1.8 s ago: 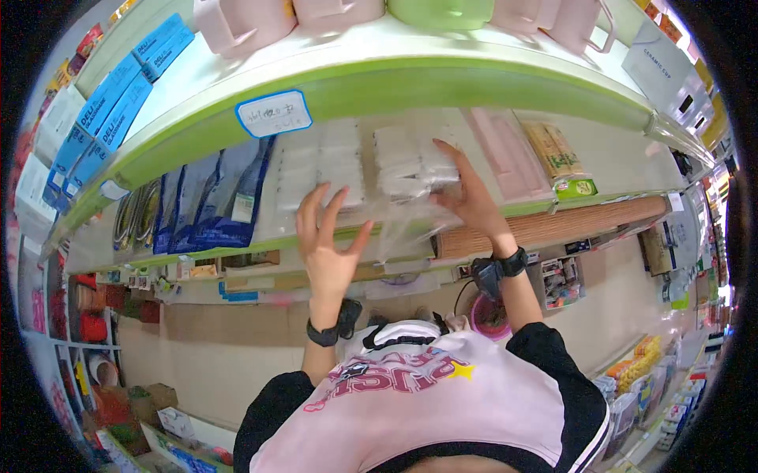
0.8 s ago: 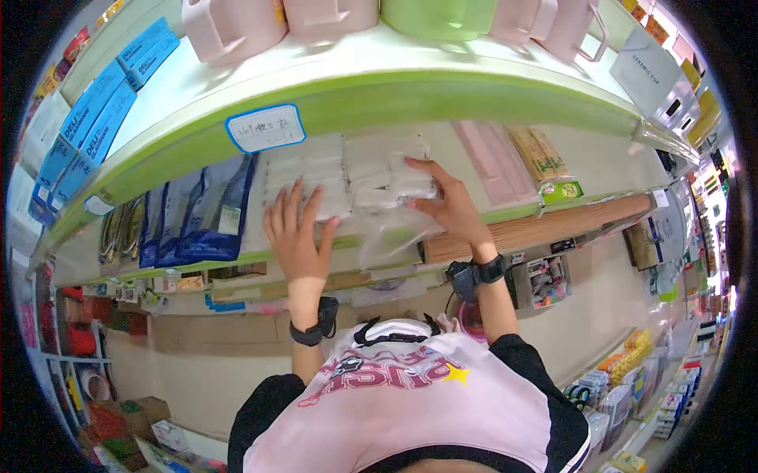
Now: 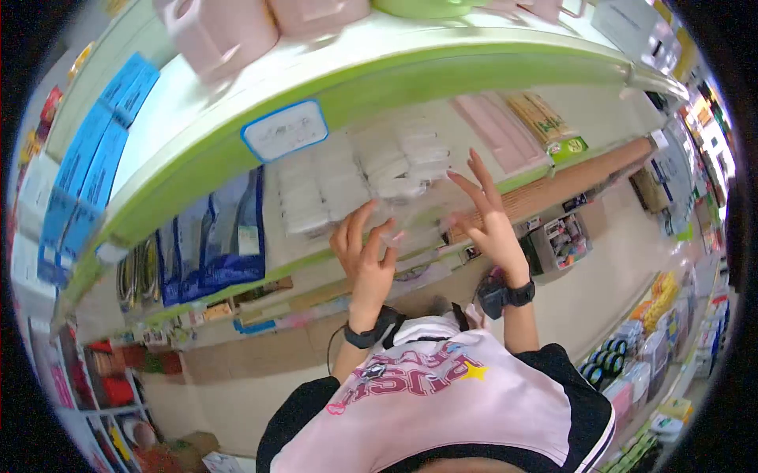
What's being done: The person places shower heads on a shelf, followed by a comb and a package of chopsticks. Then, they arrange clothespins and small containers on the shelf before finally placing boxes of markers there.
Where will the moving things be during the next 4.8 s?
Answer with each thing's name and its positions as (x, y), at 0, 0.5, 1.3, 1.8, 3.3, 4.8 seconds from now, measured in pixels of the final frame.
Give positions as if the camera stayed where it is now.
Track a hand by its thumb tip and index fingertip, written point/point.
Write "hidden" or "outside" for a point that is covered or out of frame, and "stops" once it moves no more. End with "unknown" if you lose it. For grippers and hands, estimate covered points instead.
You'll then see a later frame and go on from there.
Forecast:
partly filled clear bag of small containers: (404, 168) (404, 168) (404, 168) (395, 163) (393, 148) (406, 141)
left hand: (397, 241)/(396, 225) (396, 224)/(392, 229) (414, 271)/(418, 253) (403, 217)/(406, 192) (387, 215)/(383, 211) (379, 146)/(380, 119)
right hand: (453, 218)/(455, 174) (507, 277)/(509, 256) (530, 284)/(525, 260) (414, 184)/(422, 143) (471, 192)/(478, 180) (426, 180)/(421, 160)

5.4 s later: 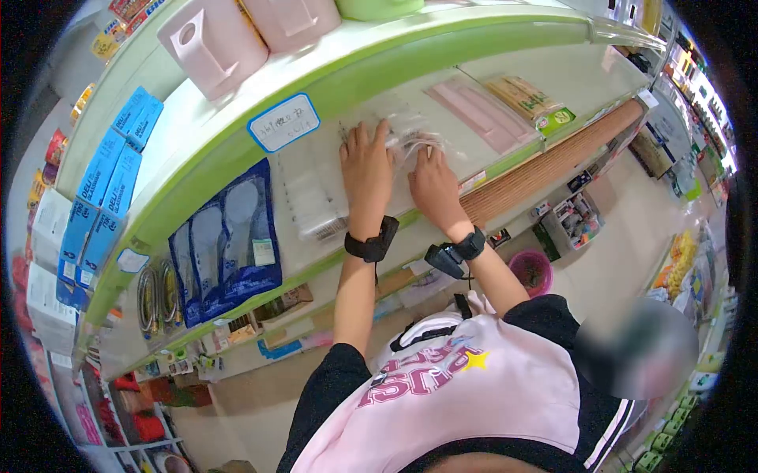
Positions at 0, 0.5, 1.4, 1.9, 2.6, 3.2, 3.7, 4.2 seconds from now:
left hand: (385, 151)/(381, 122) (388, 149)/(380, 123) (384, 144)/(384, 128) (389, 146)/(395, 122) (390, 152)/(395, 127) (413, 145)/(422, 127) (663, 240)/(686, 235) (689, 273)/(697, 264)
right hand: (417, 172)/(423, 150) (414, 179)/(405, 161) (408, 178)/(423, 140) (409, 177)/(419, 143) (438, 214)/(434, 171) (508, 251)/(508, 242) (580, 297)/(579, 288) (640, 379)/(642, 372)

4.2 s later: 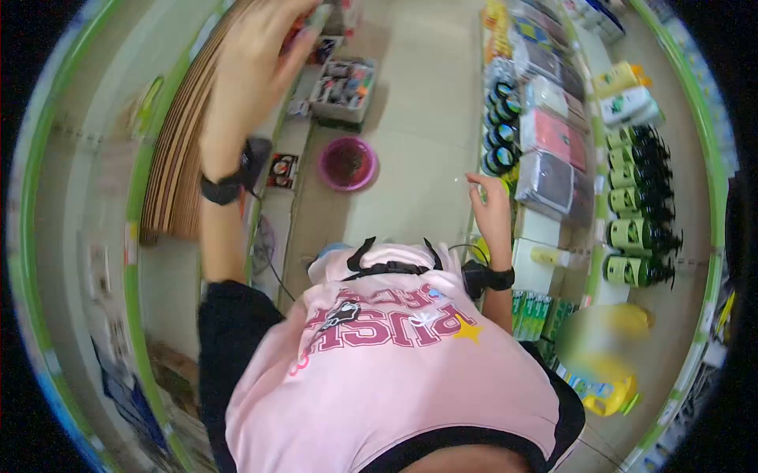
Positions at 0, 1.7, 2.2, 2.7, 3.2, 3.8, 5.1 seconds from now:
pack of colorful clothespins: (362, 92) (362, 92) (362, 92) (361, 90) (364, 71) (330, 47) (276, 211)
left hand: (307, 50)/(308, 26) (396, 167)/(398, 174) (391, 85)/(390, 89) (390, 72)/(389, 75) (391, 113)/(394, 116) (339, 26)/(331, 36) (280, 228)/(286, 222)
right hand: (473, 188)/(471, 178) (463, 71)/(463, 74) (407, 36)/(408, 38) (365, 68)/(355, 65) (364, 51)/(362, 54) (338, 13)/(334, 22) (270, 174)/(261, 176)

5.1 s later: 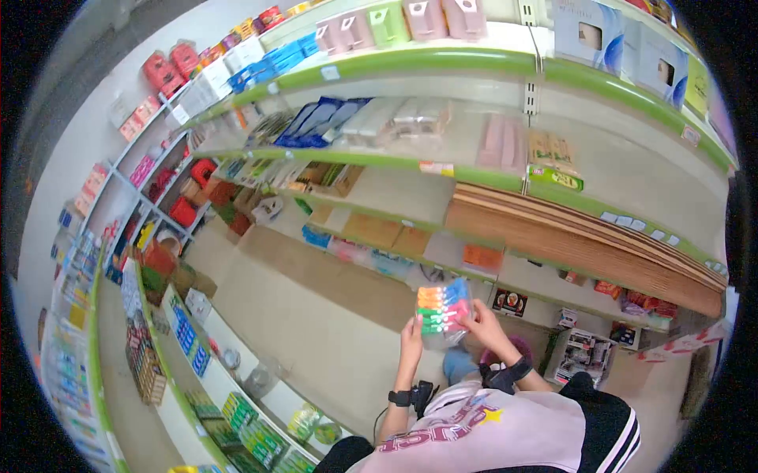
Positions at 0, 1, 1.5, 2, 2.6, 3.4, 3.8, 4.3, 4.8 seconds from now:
pack of colorful clothespins: (442, 311) (461, 133) stops
left hand: (419, 318)/(427, 321) (450, 153)/(453, 148) (462, 138)/(469, 131) (499, 160)/(495, 151) (477, 152)/(481, 147) (481, 162)/(480, 162) (481, 164)/(481, 163) (499, 159)/(500, 156) (494, 163)/(496, 152)
right hand: (462, 318)/(466, 307) (472, 136)/(485, 135) (489, 148)/(488, 135) (508, 149)/(510, 136) (527, 151)/(525, 138) (519, 169)/(521, 165) (519, 162)/(517, 157) (522, 169)/(519, 163) (519, 172)/(518, 167)

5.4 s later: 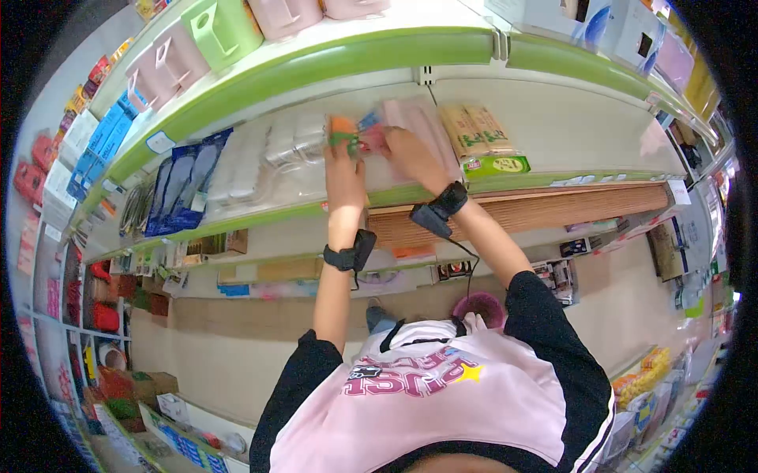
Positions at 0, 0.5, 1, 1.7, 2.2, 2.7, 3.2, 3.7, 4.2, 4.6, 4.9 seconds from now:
flat pink plastic-wrapped package: (420, 130) (422, 138) (424, 144) (427, 143) (427, 144) (425, 147) (429, 147) (424, 147) (418, 137) stops
left hand: (360, 162)/(346, 138) (398, 197)/(391, 174) (403, 199)/(392, 179) (404, 199)/(392, 178) (405, 202)/(392, 178) (406, 202)/(393, 178) (402, 200)/(398, 180) (402, 197)/(402, 182) (377, 223)/(382, 217) (354, 282)/(363, 277) (342, 330)/(352, 322)

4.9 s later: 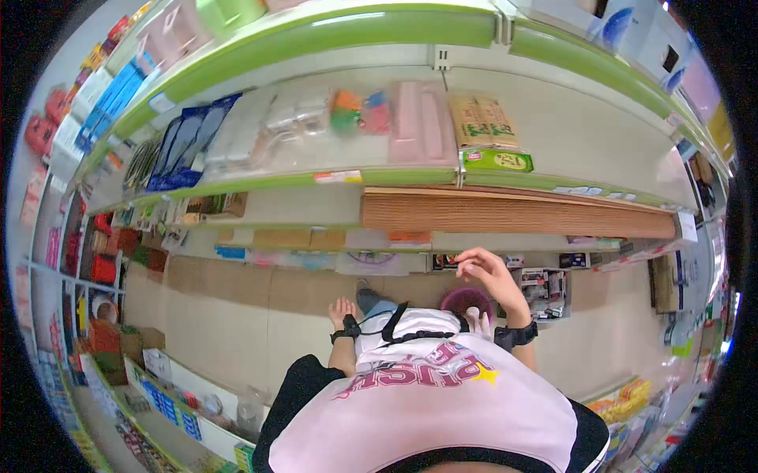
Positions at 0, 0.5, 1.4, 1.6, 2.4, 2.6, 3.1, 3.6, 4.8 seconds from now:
pack of colorful clothespins: (359, 112) (359, 112) (359, 112) (359, 112) (358, 109) (357, 104) (433, 87) (216, 119) (199, 132)
left hand: (326, 305)/(337, 298) (310, 296)/(312, 292) (284, 379)/(287, 373) (255, 334)/(261, 327) (206, 132)/(213, 125) (216, 130)/(226, 127) (220, 145)/(225, 128) (176, 137)/(195, 128) (258, 128)/(261, 111)
right hand: (466, 266)/(458, 261) (447, 298)/(442, 300) (365, 313)/(363, 314) (347, 270)/(347, 270) (370, 128)/(365, 109) (381, 109)/(376, 102) (441, 110)/(430, 110) (241, 133)/(235, 128) (334, 95)/(343, 100)

